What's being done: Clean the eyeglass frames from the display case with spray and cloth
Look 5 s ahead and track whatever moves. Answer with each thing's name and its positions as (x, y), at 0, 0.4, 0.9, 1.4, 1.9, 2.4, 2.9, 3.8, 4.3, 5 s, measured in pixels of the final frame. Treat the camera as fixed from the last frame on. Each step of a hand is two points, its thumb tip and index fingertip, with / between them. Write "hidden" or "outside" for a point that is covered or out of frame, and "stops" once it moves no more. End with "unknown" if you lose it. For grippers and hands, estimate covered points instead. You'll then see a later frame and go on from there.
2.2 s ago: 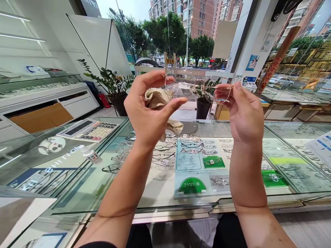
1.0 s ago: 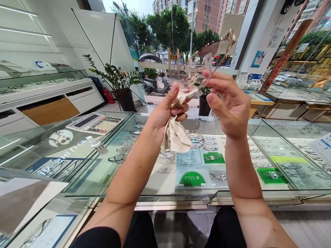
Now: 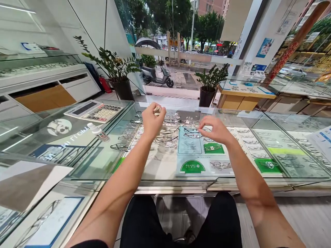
thin rose-gold eyeglasses: (192, 133) (188, 145) (189, 145) (192, 146) stops
thin metal round eyeglasses: (191, 133) (191, 133) (191, 133) (191, 133) (191, 133) (192, 133) (191, 131) (193, 122) (194, 122) (195, 119)
beige cleaning cloth: (157, 111) (158, 112) (160, 112) (168, 117) (174, 121) (175, 121) (174, 120) (180, 127) stops
left hand: (165, 108)/(162, 111) (167, 108)/(164, 113) (169, 108)/(166, 113) (175, 115)/(173, 117) (180, 120)/(178, 122) (180, 121)/(179, 123) (180, 119)/(177, 122) (193, 132)/(190, 123) (193, 131)/(189, 122) (195, 128)/(191, 120)
right hand: (199, 128)/(201, 131) (196, 145)/(197, 148) (198, 146)/(200, 149) (198, 135)/(199, 136) (200, 133)/(202, 134) (197, 135)/(197, 136) (195, 132)/(195, 134) (197, 123)/(193, 124) (197, 122)/(194, 121) (198, 119)/(195, 119)

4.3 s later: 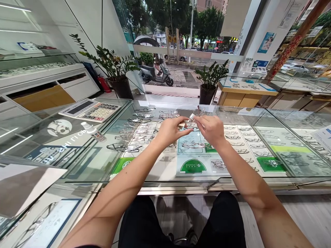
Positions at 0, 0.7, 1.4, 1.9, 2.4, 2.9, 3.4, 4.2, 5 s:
thin metal round eyeglasses: (193, 120) (194, 117) (195, 114) (198, 113) (198, 115) (194, 116) (192, 110) (197, 116) (197, 117)
beige cleaning cloth: (181, 127) (181, 127) (180, 135) (181, 133) (181, 129) (179, 126) (175, 124) (182, 130) (179, 130)
left hand: (193, 130)/(188, 121) (194, 126)/(190, 118) (192, 122)/(191, 116) (194, 126)/(191, 118) (196, 129)/(192, 118) (194, 126)/(189, 116) (189, 122)/(184, 111) (198, 133)/(194, 121) (191, 124)/(193, 124)
right hand: (197, 120)/(193, 119) (197, 117)/(194, 117) (199, 114)/(200, 118) (203, 112)/(212, 107) (200, 116)/(209, 110) (197, 122)/(199, 111) (189, 127)/(185, 124) (196, 120)/(192, 122) (192, 122)/(190, 125)

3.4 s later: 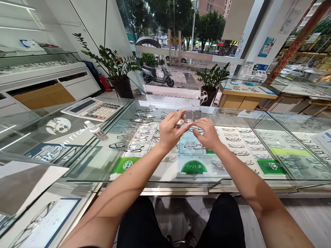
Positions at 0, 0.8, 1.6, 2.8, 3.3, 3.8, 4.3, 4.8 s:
thin metal round eyeglasses: (195, 112) (202, 117) (201, 118) (198, 124) (200, 123) (196, 128) (194, 129) (201, 119)
beige cleaning cloth: (179, 125) (186, 131) (183, 130) (169, 132) stops
small clear spray bottle: (98, 132) (98, 132) (98, 132) (92, 131) (164, 108) (181, 122) (182, 122) (188, 128)
left hand: (193, 123)/(188, 112) (202, 134)/(198, 122) (195, 125)/(197, 125) (106, 130)/(91, 126) (172, 102)/(167, 111) (177, 107)/(179, 125) (190, 116)/(183, 124) (198, 127)/(190, 129)
right hand: (192, 128)/(188, 125) (200, 121)/(196, 123) (196, 123)/(193, 126) (201, 121)/(199, 124) (202, 119)/(198, 122) (194, 126)/(189, 132) (192, 129)/(188, 135) (200, 120)/(194, 123)

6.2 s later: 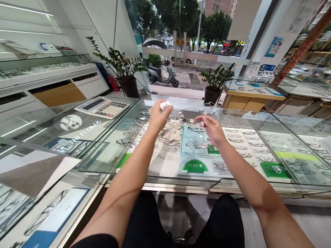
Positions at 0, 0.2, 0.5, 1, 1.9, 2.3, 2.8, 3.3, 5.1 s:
thin metal round eyeglasses: (203, 119) (202, 121) (203, 119) (203, 119) (205, 119) (200, 121) (203, 118) (204, 118) (195, 115)
beige cleaning cloth: (173, 132) (173, 132) (173, 132) (173, 132) (169, 121) (183, 123) (186, 122) (192, 128) (191, 132)
small clear spray bottle: (163, 107) (132, 102) (117, 110) (119, 113) (124, 119) stops
left hand: (172, 104)/(168, 108) (138, 103)/(135, 101) (127, 115)/(118, 108) (131, 113)/(110, 105) (167, 108)/(166, 115) (185, 108)/(183, 115) (189, 119)/(184, 114) (194, 124)/(187, 125) (195, 120)/(190, 121)

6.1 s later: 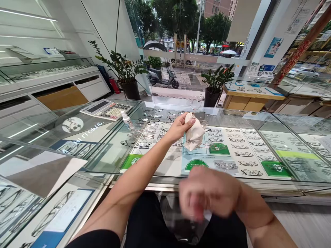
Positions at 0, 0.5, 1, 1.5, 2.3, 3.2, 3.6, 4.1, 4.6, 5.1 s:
thin metal round eyeglasses: (197, 117) (208, 80) (210, 75) (209, 79) (211, 81) (211, 92) (212, 91) (212, 94) (211, 90) (206, 82)
beige cleaning cloth: (193, 132) (202, 111) (210, 101) (206, 105) (204, 104) (201, 102) (203, 103) (202, 102) (201, 101) (191, 96)
left hand: (198, 120)/(193, 121) (213, 91)/(206, 92) (216, 75)/(209, 89) (216, 78)/(211, 88) (212, 78)/(208, 94) (207, 78)/(203, 83) (213, 76)/(205, 85) (212, 78)/(203, 85) (211, 76)/(203, 82) (185, 56)/(188, 74)

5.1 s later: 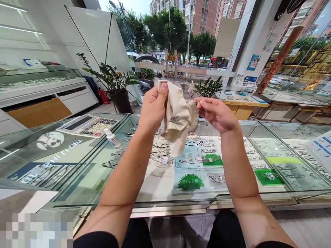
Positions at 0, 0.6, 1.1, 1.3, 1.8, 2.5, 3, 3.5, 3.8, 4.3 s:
thin metal round eyeglasses: (191, 103) (191, 104) (190, 94) (177, 84) (171, 82) (175, 84) (176, 81) (185, 86) (188, 86) (190, 88)
beige cleaning cloth: (178, 116) (176, 119) (170, 123) (166, 120) (168, 123) (170, 125) (161, 125) (163, 127) (163, 129) (162, 133)
left hand: (168, 80)/(173, 94) (197, 115)/(191, 86) (187, 102)/(179, 79) (178, 95)/(165, 69) (171, 87)/(155, 70) (178, 91)/(159, 69) (172, 89)/(152, 63) (179, 91)/(160, 63) (181, 94)/(161, 68) (186, 101)/(162, 54)
right hand: (199, 102)/(198, 108) (198, 105)/(201, 112) (211, 95)/(205, 92) (186, 113)/(181, 112) (171, 115)/(174, 126) (169, 117)/(182, 127) (225, 97)/(211, 105) (236, 90)/(225, 95) (208, 108)/(222, 84) (211, 107)/(222, 89)

